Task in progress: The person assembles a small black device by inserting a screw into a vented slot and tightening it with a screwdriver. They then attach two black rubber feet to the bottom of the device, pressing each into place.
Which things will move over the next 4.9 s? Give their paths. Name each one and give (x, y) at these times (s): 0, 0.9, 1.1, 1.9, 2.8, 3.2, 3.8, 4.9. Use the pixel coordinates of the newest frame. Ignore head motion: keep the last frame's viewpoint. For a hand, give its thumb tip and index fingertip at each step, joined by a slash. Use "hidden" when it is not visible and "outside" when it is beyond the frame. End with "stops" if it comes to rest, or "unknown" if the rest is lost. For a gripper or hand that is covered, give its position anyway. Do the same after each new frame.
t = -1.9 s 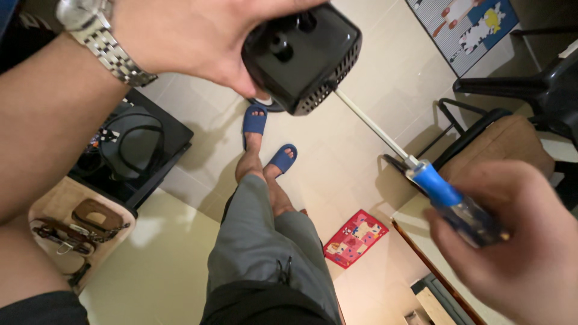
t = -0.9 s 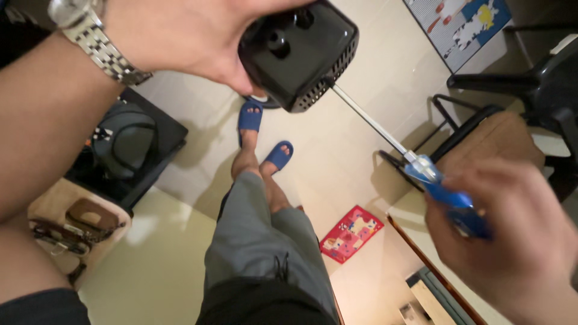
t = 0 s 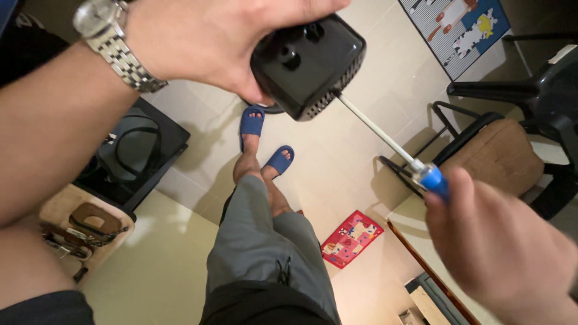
blue-handled screwdriver: (424, 173) (433, 175) (429, 170) (425, 171) (431, 172) (421, 179) (437, 171) (495, 208)
black stand fan motor housing: (308, 65) (311, 65) (312, 57) (318, 62) (318, 68) (317, 70) (324, 68) (307, 67)
left hand: (277, 97)/(333, 3) (280, 97)/(336, 1) (276, 96)/(329, 4) (286, 94)/(351, 4) (287, 98)/(359, 6) (288, 99)/(354, 9) (295, 97)/(358, 11) (253, 92)/(304, 12)
right hand: (448, 194)/(460, 171) (449, 203)/(462, 182) (442, 199)/(458, 172) (430, 191)/(441, 175) (432, 194)/(450, 164) (422, 196)/(435, 173) (438, 184)/(469, 156) (477, 224)/(477, 213)

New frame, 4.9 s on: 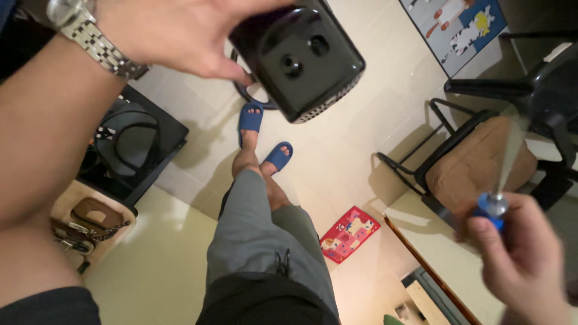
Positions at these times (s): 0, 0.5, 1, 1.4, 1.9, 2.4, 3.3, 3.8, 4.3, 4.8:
blue-handled screwdriver: (493, 200) (420, 202) (438, 185) (392, 85) (390, 94) (360, 94) (378, 77) (391, 60) (383, 64) (416, 81)
black stand fan motor housing: (303, 57) (296, 46) (308, 25) (286, 8) (296, 26) (297, 16) outside (325, 36) (324, 49) (241, 30)
left hand: (248, 84)/(299, 0) (240, 58)/outside (257, 7)/outside (327, 89)/(294, 25) (262, 46)/(252, 16) (267, 20)/(265, 21) (350, 83)/(337, 32) (313, 14)/outside (309, 19)/(298, 1) (94, 120)/(109, 79)
right hand: (474, 217)/(474, 206) (412, 215)/(405, 213) (417, 163)/(403, 167) (353, 73)/(363, 27) (344, 76)/(357, 39) (304, 114)/(374, 45) (336, 89)/(389, 33) (363, 68)/(376, 64) (359, 69)/(369, 70) (437, 62)/(428, 64)

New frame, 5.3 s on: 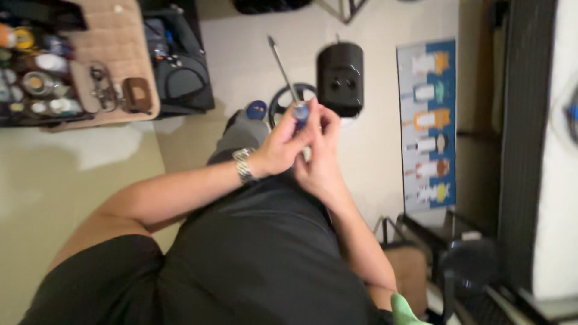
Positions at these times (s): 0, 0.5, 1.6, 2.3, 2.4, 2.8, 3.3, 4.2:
blue-handled screwdriver: (298, 107) outside outside stops
small round black knob: hidden hidden outside outside outside outside (354, 15) (396, 64)
left hand: (313, 128)/(318, 104) outside outside outside unknown
right hand: (303, 148)/(316, 105) (294, 123)/(296, 98) (323, 86)/(329, 73) (335, 111)/(343, 100) (334, 114)/(343, 103) (351, 123)/(361, 109) (401, 131)/(411, 127) (397, 128)/(407, 118)

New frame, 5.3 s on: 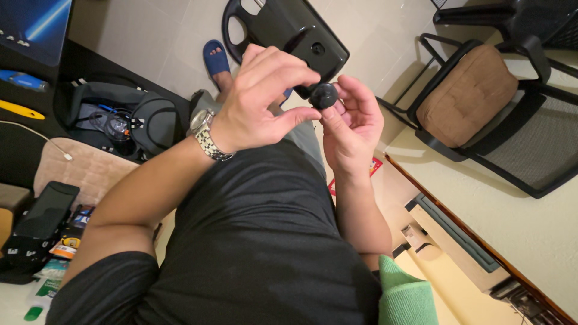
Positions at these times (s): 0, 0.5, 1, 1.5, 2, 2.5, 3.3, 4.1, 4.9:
small round black knob: (323, 96) (315, 88) (296, 52) (300, 55) (304, 52) (300, 55) (298, 51) (293, 37) (311, 57)
left hand: (318, 118)/(313, 79) (299, 96)/(307, 79) (286, 65)/(291, 50) (287, 68)/(298, 50) (295, 68)/(302, 37) (299, 69)/(300, 49) (290, 64)/(295, 46) (285, 39)/(282, 32) (308, 53)/(302, 63)
right hand: (328, 111)/(344, 79) (317, 114)/(334, 85) (294, 107)/(347, 54) (298, 82)/(324, 43) (299, 77)/(318, 38) (283, 118)/(337, 44) (280, 112)/(342, 45) (281, 108)/(347, 39) (296, 86)/(325, 43)

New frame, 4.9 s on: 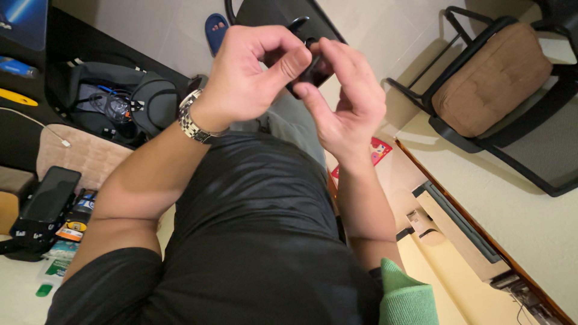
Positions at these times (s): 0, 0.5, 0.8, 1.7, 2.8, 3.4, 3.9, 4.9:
black stand fan motor housing: (291, 38) (291, 38) (291, 38) (291, 38) (291, 38) (291, 38) (309, 49) (305, 48)
small round black knob: (312, 61) (341, 71) (313, 110) (286, 72) (284, 58) (302, 51) stops
left hand: (310, 54)/(304, 62) (305, 82)/(308, 48) (309, 127)/(306, 96) (275, 75)/(280, 55) (281, 59)/(278, 39) (288, 51)/(303, 43) (286, 62)/(303, 48) (301, 62)/(309, 24)
right hand: (296, 88)/(329, 42) (356, 88)/(331, 56) (316, 123)/(304, 91) (331, 99)/(353, 77) (314, 108)/(356, 67) (310, 107)/(356, 64) (274, 116)/(347, 41) (285, 117)/(346, 43)

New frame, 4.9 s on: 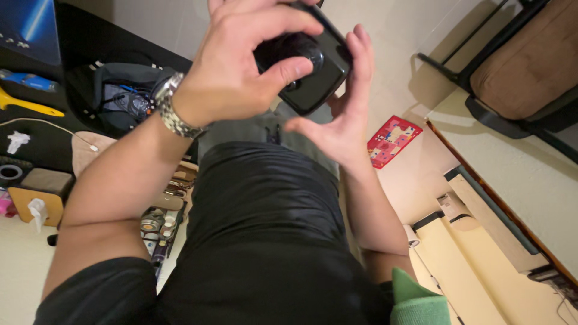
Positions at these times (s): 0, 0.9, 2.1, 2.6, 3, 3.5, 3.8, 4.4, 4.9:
black stand fan motor housing: (305, 56) (312, 57) (340, 59) stops
small round black knob: (307, 54) (331, 78) hidden hidden (130, 1) (130, 1) outside hidden outside
left hand: (302, 70)/(310, 29) (314, 92)/(313, 70) (123, 3)/(131, 8) (212, 82)/(209, 74) (192, 85)/(189, 83) outside outside outside (162, 147)/(149, 95)
right hand: (287, 125)/(356, 43) (317, 113)/(356, 45) (411, 71)/(404, 40) (351, 98)/(356, 86) (334, 77)/(340, 66) (335, 92)/(346, 74) (335, 82)/(347, 67) (310, 75)/(315, 60) (365, 75)/(369, 60)

